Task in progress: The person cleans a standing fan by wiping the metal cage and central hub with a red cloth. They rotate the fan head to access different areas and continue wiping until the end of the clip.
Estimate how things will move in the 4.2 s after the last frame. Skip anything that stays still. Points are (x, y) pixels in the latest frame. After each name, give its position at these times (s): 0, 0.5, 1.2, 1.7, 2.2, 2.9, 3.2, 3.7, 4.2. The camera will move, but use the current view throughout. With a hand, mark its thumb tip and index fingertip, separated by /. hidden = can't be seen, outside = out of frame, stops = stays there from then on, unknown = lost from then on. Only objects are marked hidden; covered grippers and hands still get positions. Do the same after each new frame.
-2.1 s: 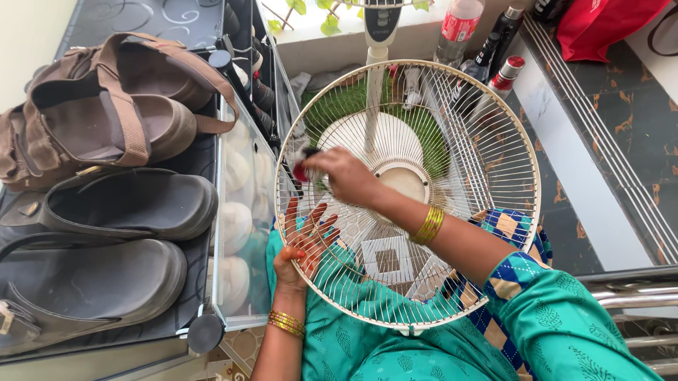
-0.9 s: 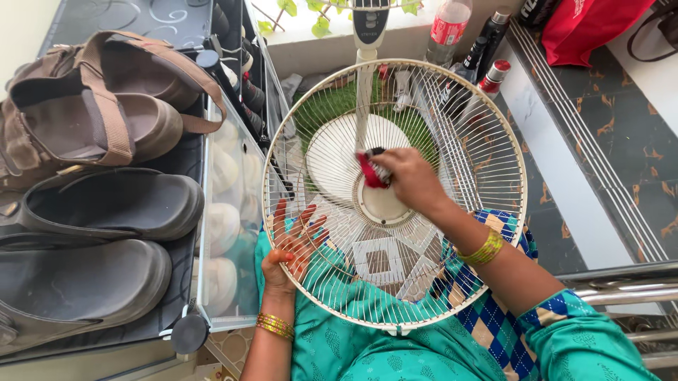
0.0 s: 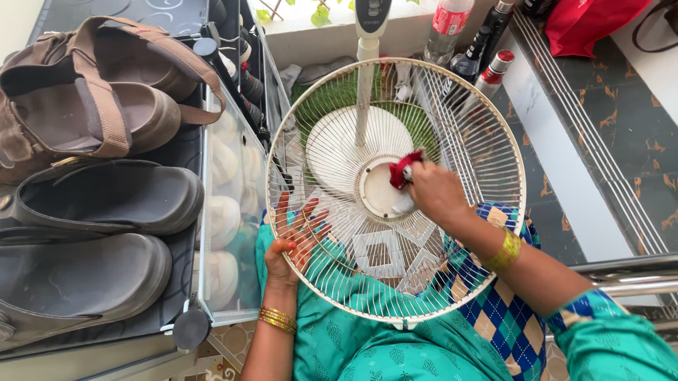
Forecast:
red, black and white cloth: (403, 173) (350, 191) (403, 168) (425, 159) (412, 171) (397, 184) (394, 184) (382, 179) (369, 188)
right hand: (411, 185)/(420, 179) (358, 196)/(346, 187) (415, 172)/(408, 159) (437, 172)/(433, 157) (428, 178)/(417, 171) (404, 199)/(398, 180) (399, 201)/(395, 180) (395, 195)/(383, 175) (380, 201)/(368, 184)

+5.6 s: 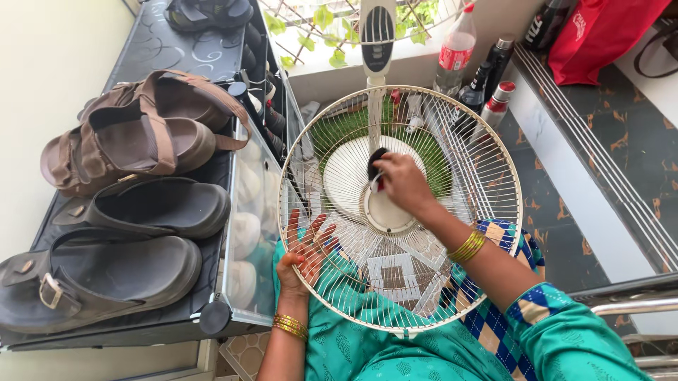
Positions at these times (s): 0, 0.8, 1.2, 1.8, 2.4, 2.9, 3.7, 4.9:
red, black and white cloth: (377, 168) (346, 204) (391, 166) (415, 230) (352, 230) (380, 196) (375, 206) (375, 194)
right hand: (381, 174)/(374, 163) (355, 209)/(350, 210) (401, 176)/(393, 171) (419, 241)/(416, 233) (357, 233)/(351, 223) (383, 206)/(383, 199) (377, 216)/(373, 200) (376, 199)/(377, 190)

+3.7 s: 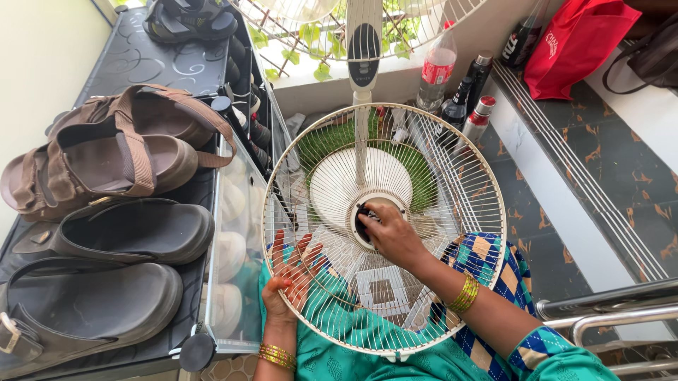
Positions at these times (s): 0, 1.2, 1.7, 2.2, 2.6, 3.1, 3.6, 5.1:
red, black and white cloth: (363, 221) (364, 209) (360, 229) (376, 239) (369, 236) (392, 236) (383, 241) (359, 223)
right hand: (366, 231)/(362, 214) (364, 214)/(365, 204) (368, 237)/(360, 233) (395, 238)/(384, 243) (378, 238)/(362, 229) (395, 230)/(383, 237) (392, 235)/(378, 243) (361, 222)/(360, 215)

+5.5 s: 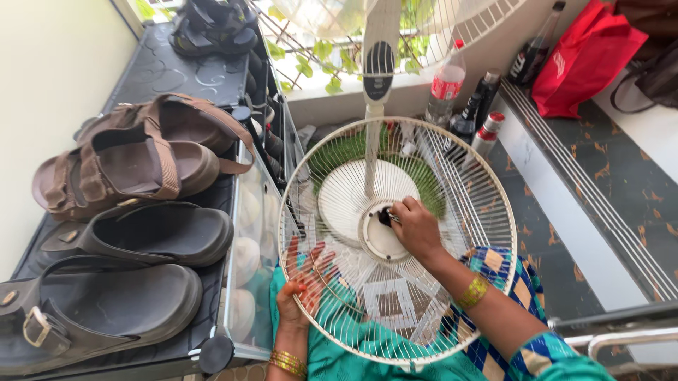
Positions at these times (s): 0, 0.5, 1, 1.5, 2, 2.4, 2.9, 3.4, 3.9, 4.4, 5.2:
red, black and white cloth: (387, 216) (396, 225) (372, 238) (400, 225) (383, 225) (388, 195) (335, 197) (330, 299) (379, 334) (403, 330) (371, 288)
right hand: (392, 221)/(395, 212) (401, 226)/(406, 219) (376, 241)/(372, 236) (409, 226)/(408, 219) (391, 226)/(383, 218) (400, 215)/(385, 198) (348, 212)/(329, 199) (345, 305)/(322, 310) (386, 343)/(367, 335) (406, 329)/(392, 328) (380, 300)/(358, 281)

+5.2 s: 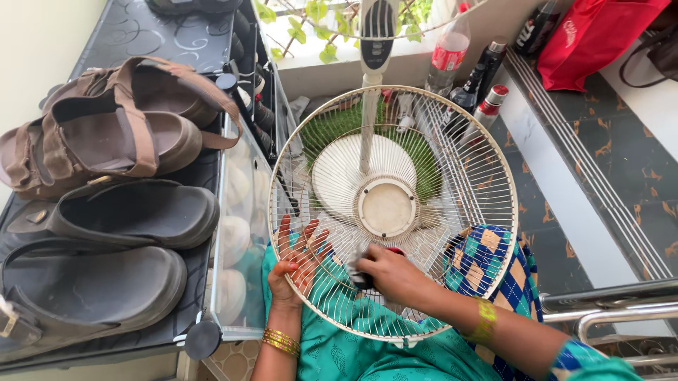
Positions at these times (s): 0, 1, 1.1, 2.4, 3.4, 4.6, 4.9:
white wire fan grille: (391, 211) (390, 212) (390, 212) (395, 225) (394, 226) (395, 215) (394, 223)
red, black and white cloth: (364, 270) (410, 242) (399, 248) (317, 170) (379, 110) (300, 262) (351, 309)
left hand: (296, 268)/(289, 215) (295, 269)/(289, 217) (294, 268)/(289, 218) (295, 270)/(289, 218) (295, 270)/(291, 221) (298, 264)/(305, 233) (295, 274)/(288, 223)
right hand: (373, 283)/(352, 263) (413, 269)/(410, 240) (405, 272)/(396, 247) (318, 211)/(311, 192) (382, 117)/(390, 100) (305, 273)/(292, 255) (354, 325)/(334, 311)

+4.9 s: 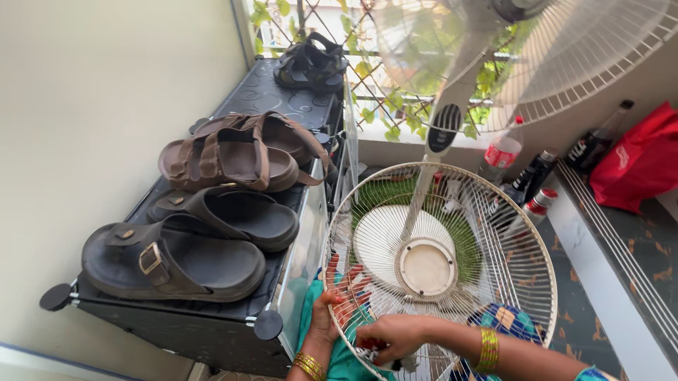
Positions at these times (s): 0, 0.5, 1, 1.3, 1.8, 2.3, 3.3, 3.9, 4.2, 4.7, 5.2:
white wire fan grille: (435, 276) (441, 278) (441, 282) (441, 280) (441, 279) (445, 286) (441, 275) (437, 269) stops
red, black and white cloth: (379, 349) (386, 205) (347, 248) (358, 336) (395, 200) (395, 227) (452, 172) (473, 180) (510, 214) (507, 321) (509, 273)
right hand: (380, 366)/(363, 348) (383, 197)/(388, 183) (344, 252)/(338, 240) (367, 346)/(357, 343) (394, 201)/(411, 171) (403, 237)/(397, 227) (457, 189)/(453, 181) (478, 198)/(476, 189) (511, 230)/(506, 218) (518, 330)/(510, 316) (512, 288)/(511, 268)

